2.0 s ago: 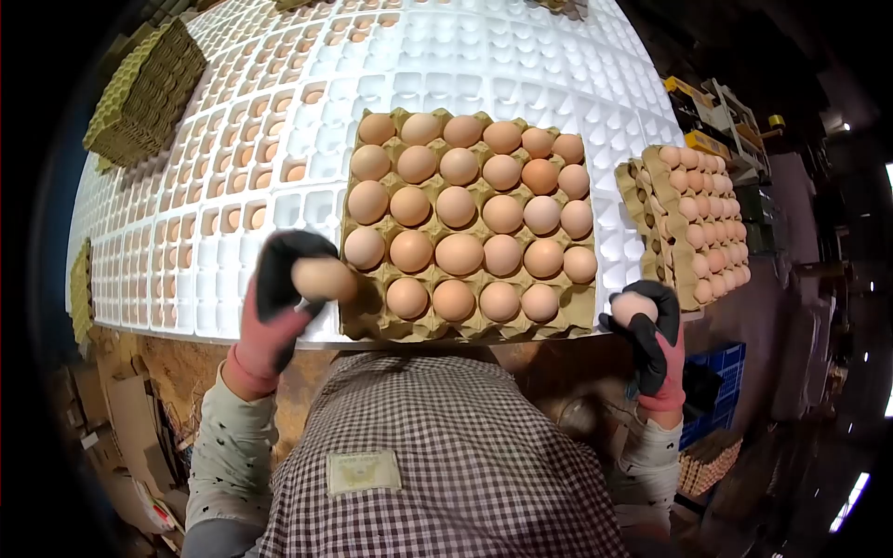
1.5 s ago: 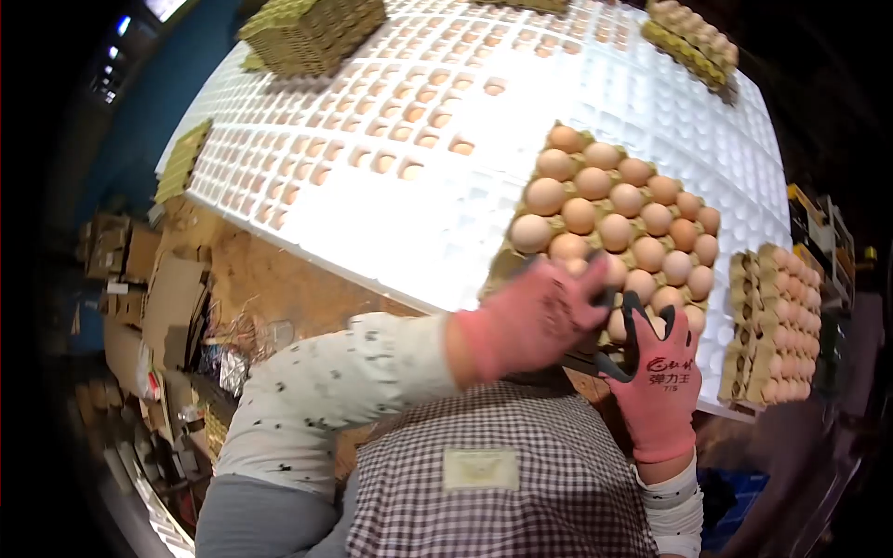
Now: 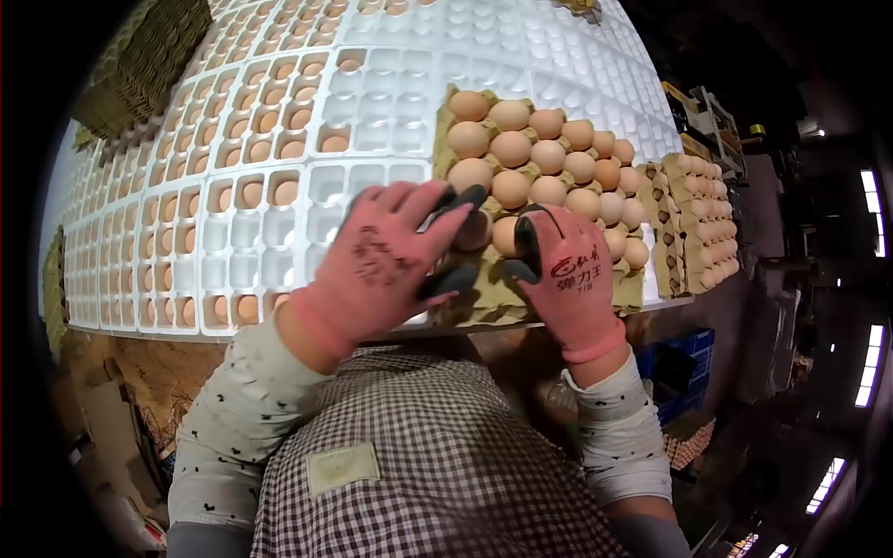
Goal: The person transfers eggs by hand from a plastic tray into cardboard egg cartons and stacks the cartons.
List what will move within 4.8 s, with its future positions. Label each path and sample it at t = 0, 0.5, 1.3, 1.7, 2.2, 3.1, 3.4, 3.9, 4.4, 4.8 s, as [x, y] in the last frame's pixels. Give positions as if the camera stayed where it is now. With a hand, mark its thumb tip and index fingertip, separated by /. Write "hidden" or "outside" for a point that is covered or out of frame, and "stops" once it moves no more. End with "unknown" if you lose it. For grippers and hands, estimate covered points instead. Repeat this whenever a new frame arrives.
left hand: [426, 276]/[452, 202] [550, 262]/[588, 214] [280, 307]/[303, 277] [205, 289]/[199, 245] [307, 223]/[306, 157] [593, 213]/[621, 184] [600, 178]/[596, 169] [227, 259]/[214, 216] [238, 193]/[232, 152] [380, 146]/[391, 83]
right hand: [525, 268]/[539, 219] [643, 274]/[658, 232] [478, 341]/[480, 254] [300, 287]/[294, 239] [497, 235]/[506, 188] [624, 234]/[637, 184] [627, 224]/[642, 185] [308, 285]/[305, 219] [328, 229]/[338, 184] [520, 185]/[536, 139]

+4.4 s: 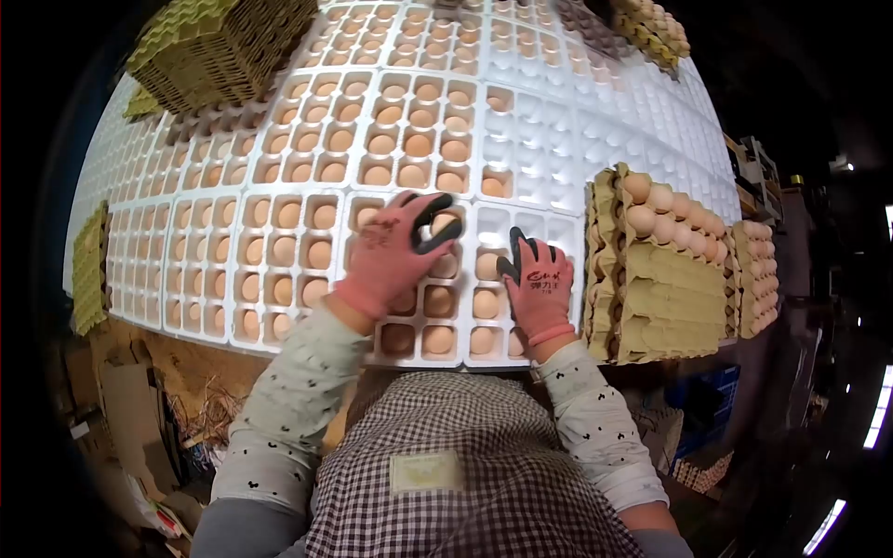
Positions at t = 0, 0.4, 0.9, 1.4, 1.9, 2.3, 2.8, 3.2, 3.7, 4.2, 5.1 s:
dark brown egg: [708, 249] [708, 249] [708, 249] [711, 249] [698, 210] [529, 151] hidden hidden hidden hidden hidden
left hand: [448, 242]/[440, 197] [583, 225]/[604, 176] [669, 247]/[688, 215] [702, 250]/[711, 228] [555, 212]/[557, 186] [516, 152]/[510, 117] [531, 174]/[534, 151] [636, 207]/[649, 166] [701, 216]/[717, 192] [571, 132]/[555, 98] [543, 80]/[540, 60]
right hand: [504, 279]/[520, 241] [683, 278]/[698, 248] [734, 273]/[740, 251] [718, 267]/[727, 236] [719, 217]/[703, 189] [550, 153]/[534, 133] [691, 126]/[690, 98] [711, 225]/[721, 192] [724, 241]/[732, 215] [722, 199]/[716, 178] [661, 88]/[654, 81]

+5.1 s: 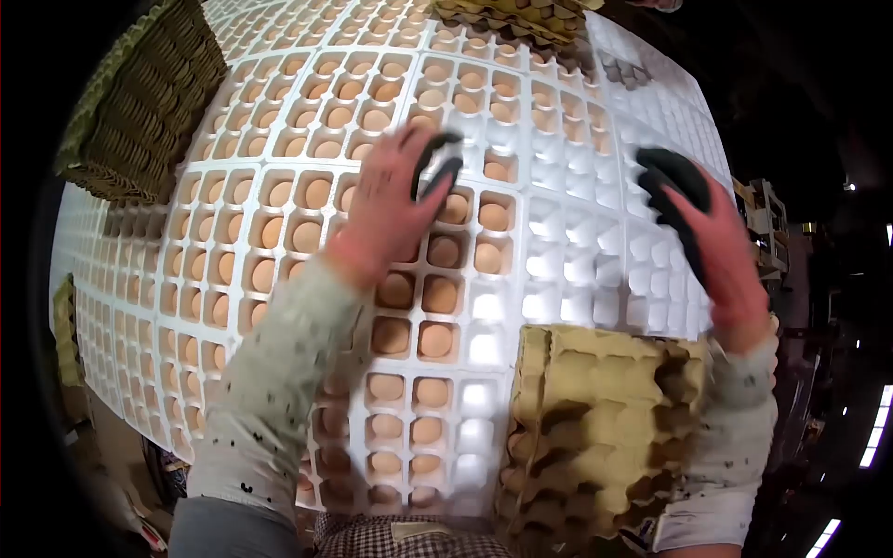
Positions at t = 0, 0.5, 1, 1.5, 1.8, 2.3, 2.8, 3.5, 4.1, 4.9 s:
green cardboard egg tray: [603, 425] [510, 373] [182, 365] stops
left hand: [447, 185]/[445, 148] [425, 555]/[392, 530] [523, 557]/[542, 542] [555, 556]/[584, 540] [524, 532]/[555, 511] [492, 277]/[492, 236] [477, 110]/[470, 88] [549, 501]/[575, 475] [591, 528]/[622, 506] [632, 296]/[636, 264]
right hand: [656, 194]/[646, 173] [726, 513]/[739, 482] [630, 541]/[650, 519] [634, 526]/[655, 504] [631, 528]/[650, 503] [668, 510]/[692, 469] [538, 150]/[547, 127] [629, 515]/[636, 489] [646, 496]/[669, 467] [692, 326]/[703, 296]

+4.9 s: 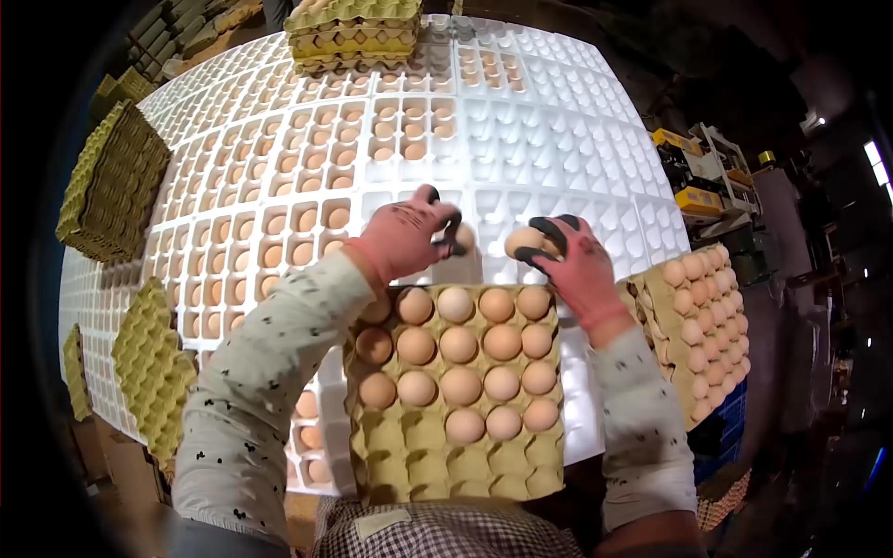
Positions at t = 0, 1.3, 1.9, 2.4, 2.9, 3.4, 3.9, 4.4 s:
left hand: [445, 247]/[446, 217] [422, 420]/[435, 386] [428, 308]/[428, 282] [419, 203]/[421, 177] [361, 314]/[371, 276] [395, 372]/[400, 328] [449, 359]/[465, 322] [439, 173]/[439, 148]
right hand: [535, 263]/[544, 227] [549, 441]/[559, 401] [594, 373]/[573, 356] [522, 204]/[524, 178] [499, 242]/[513, 205] [507, 410]/[516, 368] [565, 393]/[580, 347] [560, 337]/[564, 287]

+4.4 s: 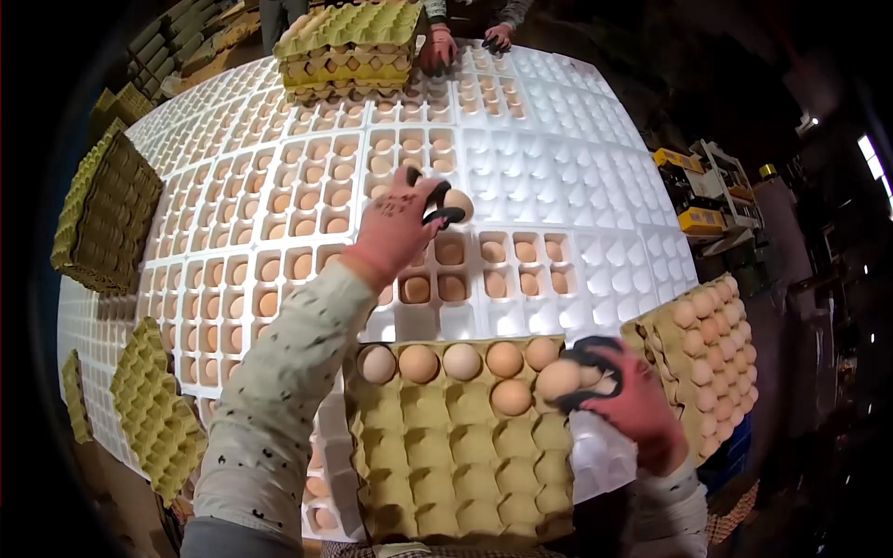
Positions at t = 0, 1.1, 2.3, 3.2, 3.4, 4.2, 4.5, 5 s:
green cardboard egg tray: [463, 435] [463, 435] [463, 435] [162, 401] [140, 413] stops
green cardboard egg tray: hidden hidden hidden [451, 457] [451, 457] [681, 434] [730, 373] [720, 362]
brown egg: hidden hidden hidden hidden hidden [627, 548] [711, 444] [756, 442]
brown egg: hidden hidden hidden hidden hidden [754, 480] [791, 399] [776, 377]
left hand: [440, 221]/[438, 194] [365, 389]/[369, 330] [386, 320]/[408, 288] [143, 538]/[126, 506] unknown
right hand: [570, 398]/[575, 346] [559, 400]/[561, 360] [559, 311]/[558, 281] [558, 555]/[554, 516] [571, 481]/[580, 445] [742, 447]/[757, 404] [780, 363]/[779, 341] [777, 389]/[786, 358]

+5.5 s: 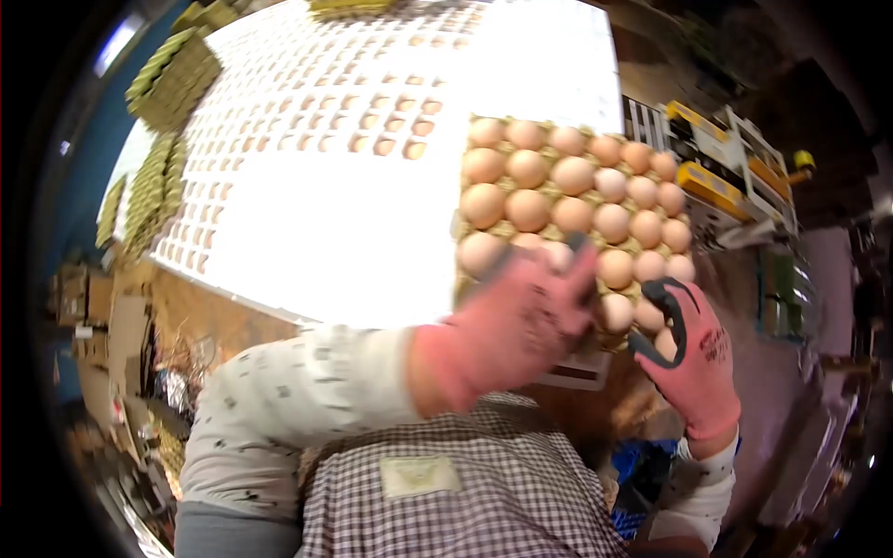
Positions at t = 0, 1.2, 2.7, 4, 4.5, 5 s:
left hand: [558, 316]/[589, 292] [284, 157]/[281, 139] [485, 213]/[485, 162] [245, 219]/[249, 194] [477, 192]/[495, 138] [535, 182]/[562, 136]
right hand: [635, 352]/[657, 293] [378, 170]/[386, 142] [583, 250]/[574, 184] [250, 213]/[253, 179] [635, 304]/[656, 249] [681, 299]/[701, 250]

